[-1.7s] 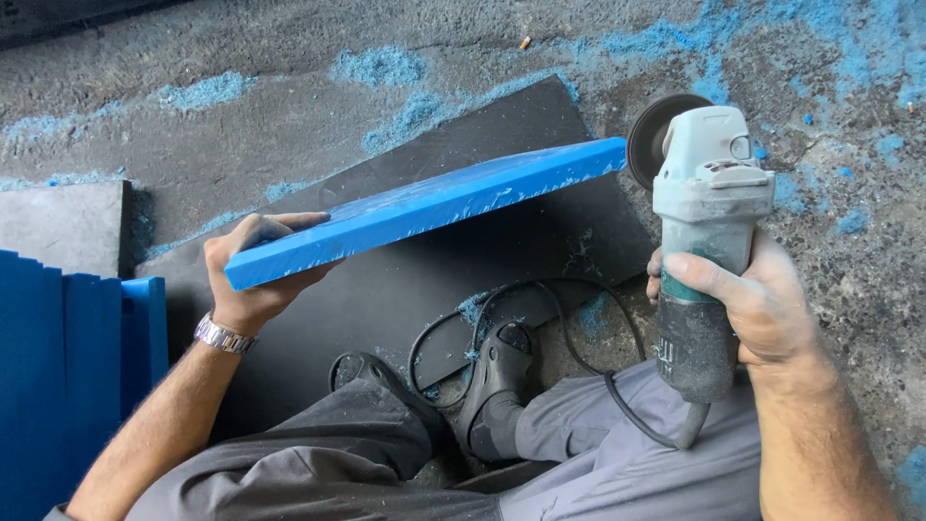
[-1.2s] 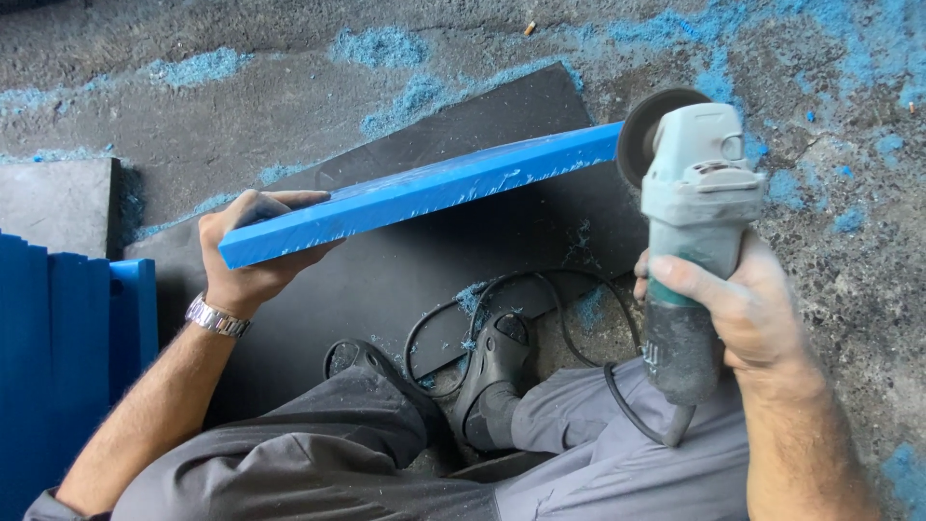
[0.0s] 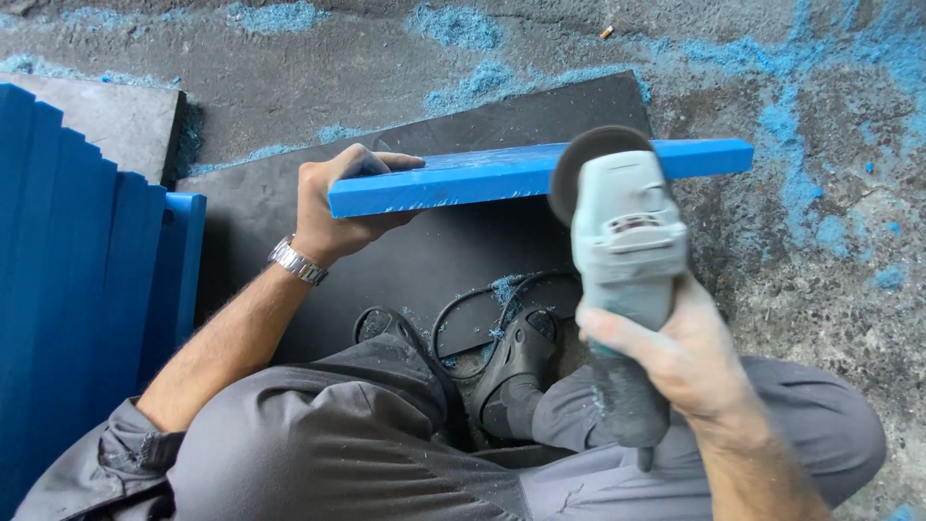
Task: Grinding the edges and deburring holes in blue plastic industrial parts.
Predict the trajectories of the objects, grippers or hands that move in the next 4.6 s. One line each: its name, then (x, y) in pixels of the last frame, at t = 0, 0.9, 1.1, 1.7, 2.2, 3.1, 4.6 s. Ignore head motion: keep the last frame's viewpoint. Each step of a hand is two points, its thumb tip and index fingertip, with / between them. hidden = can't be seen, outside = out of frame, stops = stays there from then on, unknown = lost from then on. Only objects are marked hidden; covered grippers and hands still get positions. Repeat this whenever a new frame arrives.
angle grinder: (625, 282) (587, 293) (574, 293) (549, 301) (530, 305) (804, 302) (818, 308)
blue plastic plate with corner holes: (528, 174) (523, 179) (521, 175) (553, 170) (553, 175) (534, 186) (531, 107)
left hand: (420, 208)/(391, 181) (424, 215)/(395, 186) (427, 208)/(396, 186) (429, 204)/(400, 178) (431, 212)/(404, 181) (424, 224)/(396, 195) (403, 122)/(353, 63)
right hand: (594, 318)/(603, 276) (546, 326)/(554, 287) (536, 325)/(547, 277) (506, 334)/(525, 279) (484, 338)/(503, 293) (821, 283)/(763, 273) (837, 302)/(797, 270)

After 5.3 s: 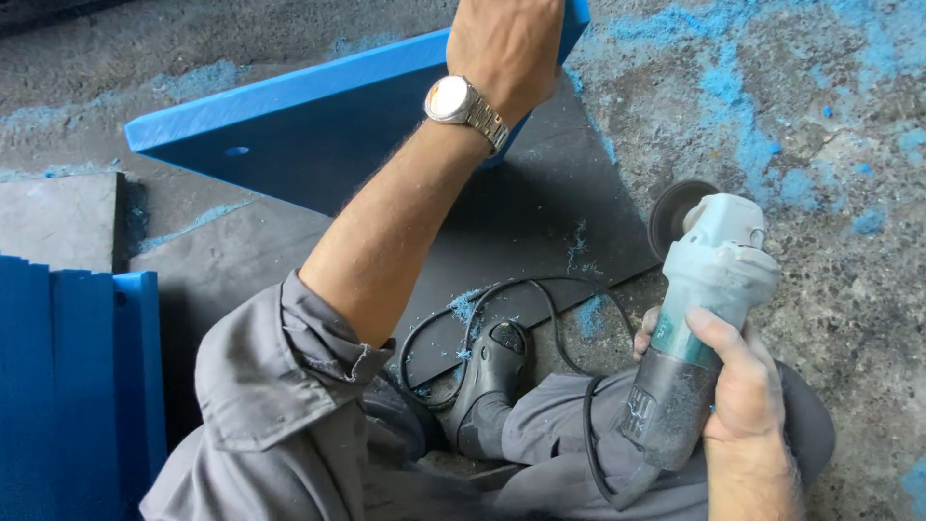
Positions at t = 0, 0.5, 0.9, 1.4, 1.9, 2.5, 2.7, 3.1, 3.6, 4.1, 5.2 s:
angle grinder: (699, 318) (724, 297) (708, 306) (664, 303) (640, 303) (399, 380) (338, 402) (399, 388) (727, 267) (752, 300) (729, 311)
blue plastic plate with corner holes: (354, 127) (426, 80) (459, 118) (426, 155) (433, 212) (449, 219) (440, 223) (438, 224) (443, 230) (424, 153) (436, 43)
left hand: (538, 27)/(536, 7) (445, 35)/(421, 13) (359, 118)/(324, 75) (282, 227)/(268, 180) (313, 284)/(284, 253) (321, 298)/(295, 278) (321, 299)/(298, 278) (323, 301)/(296, 280) (318, 298)/(293, 276) (335, 180)/(310, 138) outside
right hand: (698, 312)/(675, 280) (731, 301)/(699, 266) (724, 317)/(696, 262) (657, 322)/(646, 262) (631, 312)/(620, 278) (374, 417)/(392, 360) (300, 429)/(332, 382) (371, 393)/(388, 362) (734, 240)/(705, 235) (765, 277)/(732, 263) (742, 295)/(697, 275)

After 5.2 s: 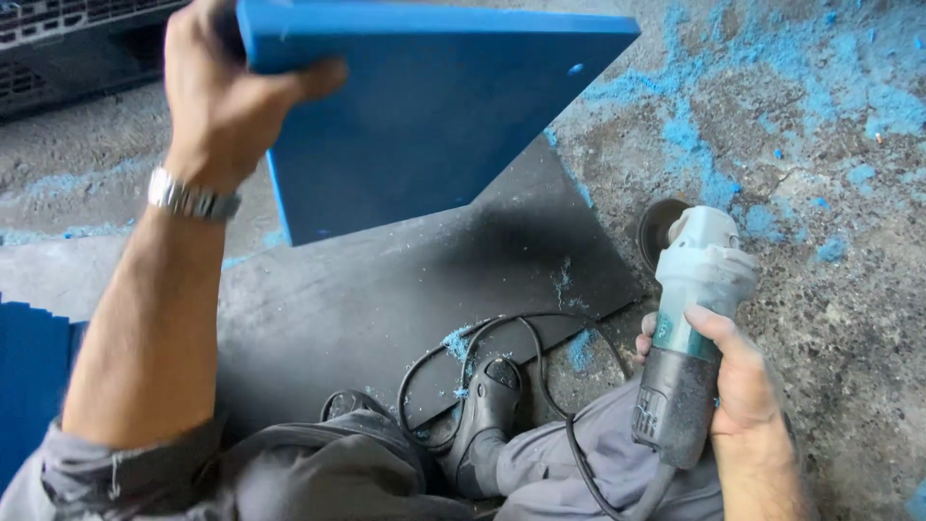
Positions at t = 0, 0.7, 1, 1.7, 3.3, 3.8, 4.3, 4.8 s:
angle grinder: (690, 326) (645, 344) (559, 374) (429, 409) (669, 354) (653, 348) stops
blue plastic plate with corner holes: (420, 113) (430, 259) (454, 253) (462, 247) hidden (433, 166) (428, 185) (482, 197)
left hand: (342, 77)/(305, 32) (337, 317)/(311, 290) (366, 322)/(330, 289) (375, 317)/(346, 287) unknown
right hand: (697, 309)/(662, 296) (634, 363)/(624, 310) (544, 413)/(541, 342) (408, 435)/(423, 392) (639, 385)/(689, 359) (632, 379)/(669, 356) (664, 439)/(660, 391) (662, 425)/(657, 387)

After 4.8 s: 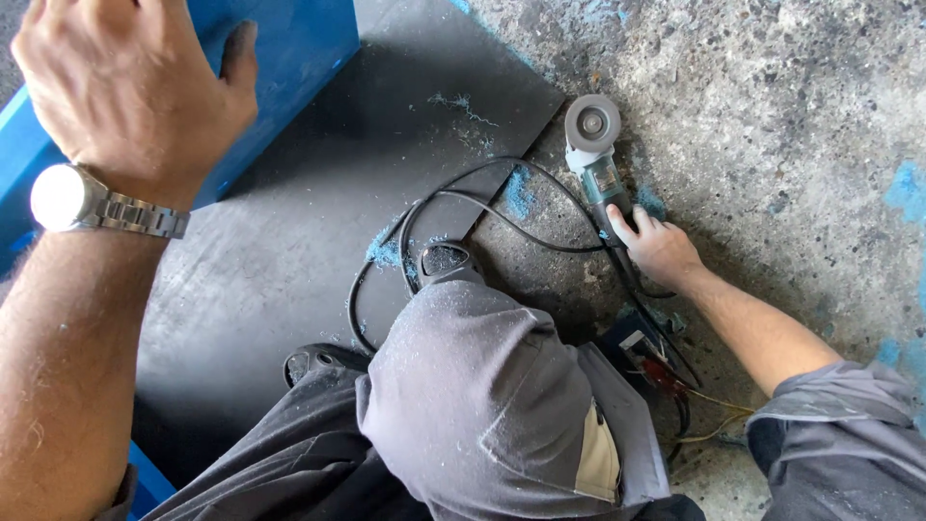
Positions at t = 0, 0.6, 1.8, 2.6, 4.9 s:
blue plastic plate with corner holes: (246, 87) (63, 81) (271, 171) outside hidden
left hand: (209, 53)/(157, 22) outside (134, 299)/(215, 316) outside outside
right hand: (627, 242)/(611, 207) (521, 189)/(528, 161) (400, 81)/(453, 122) (41, 69)/(163, 119) (536, 505)/(496, 501)

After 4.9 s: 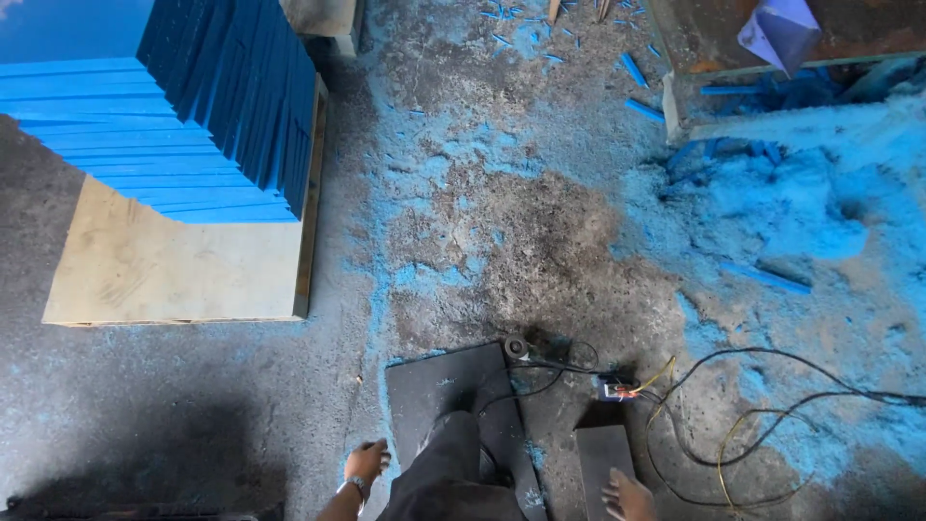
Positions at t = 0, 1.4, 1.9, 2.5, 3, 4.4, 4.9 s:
left hand: (387, 437)/(390, 445) (387, 172)/(392, 183) (405, 71)/(408, 81) outside outside outside outside
right hand: (610, 457)/(605, 467) (548, 156)/(548, 166) (530, 27)/(531, 41) (558, 20)/(557, 32) outside outside outside

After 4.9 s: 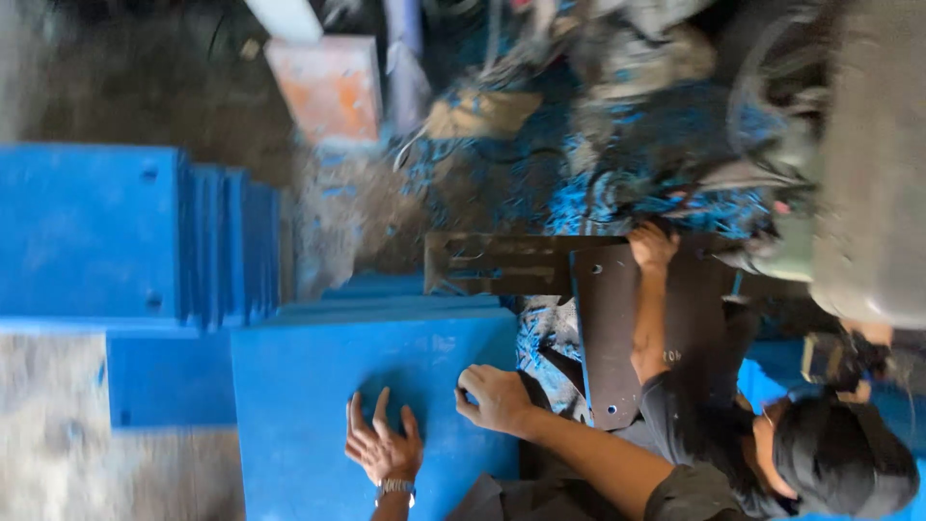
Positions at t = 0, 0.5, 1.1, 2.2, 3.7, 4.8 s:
left hand: (405, 407)/(385, 391) (406, 390)/(385, 373) outside outside outside outside
right hand: (458, 392)/(469, 390) (541, 487)/(549, 484) outside outside outside outside

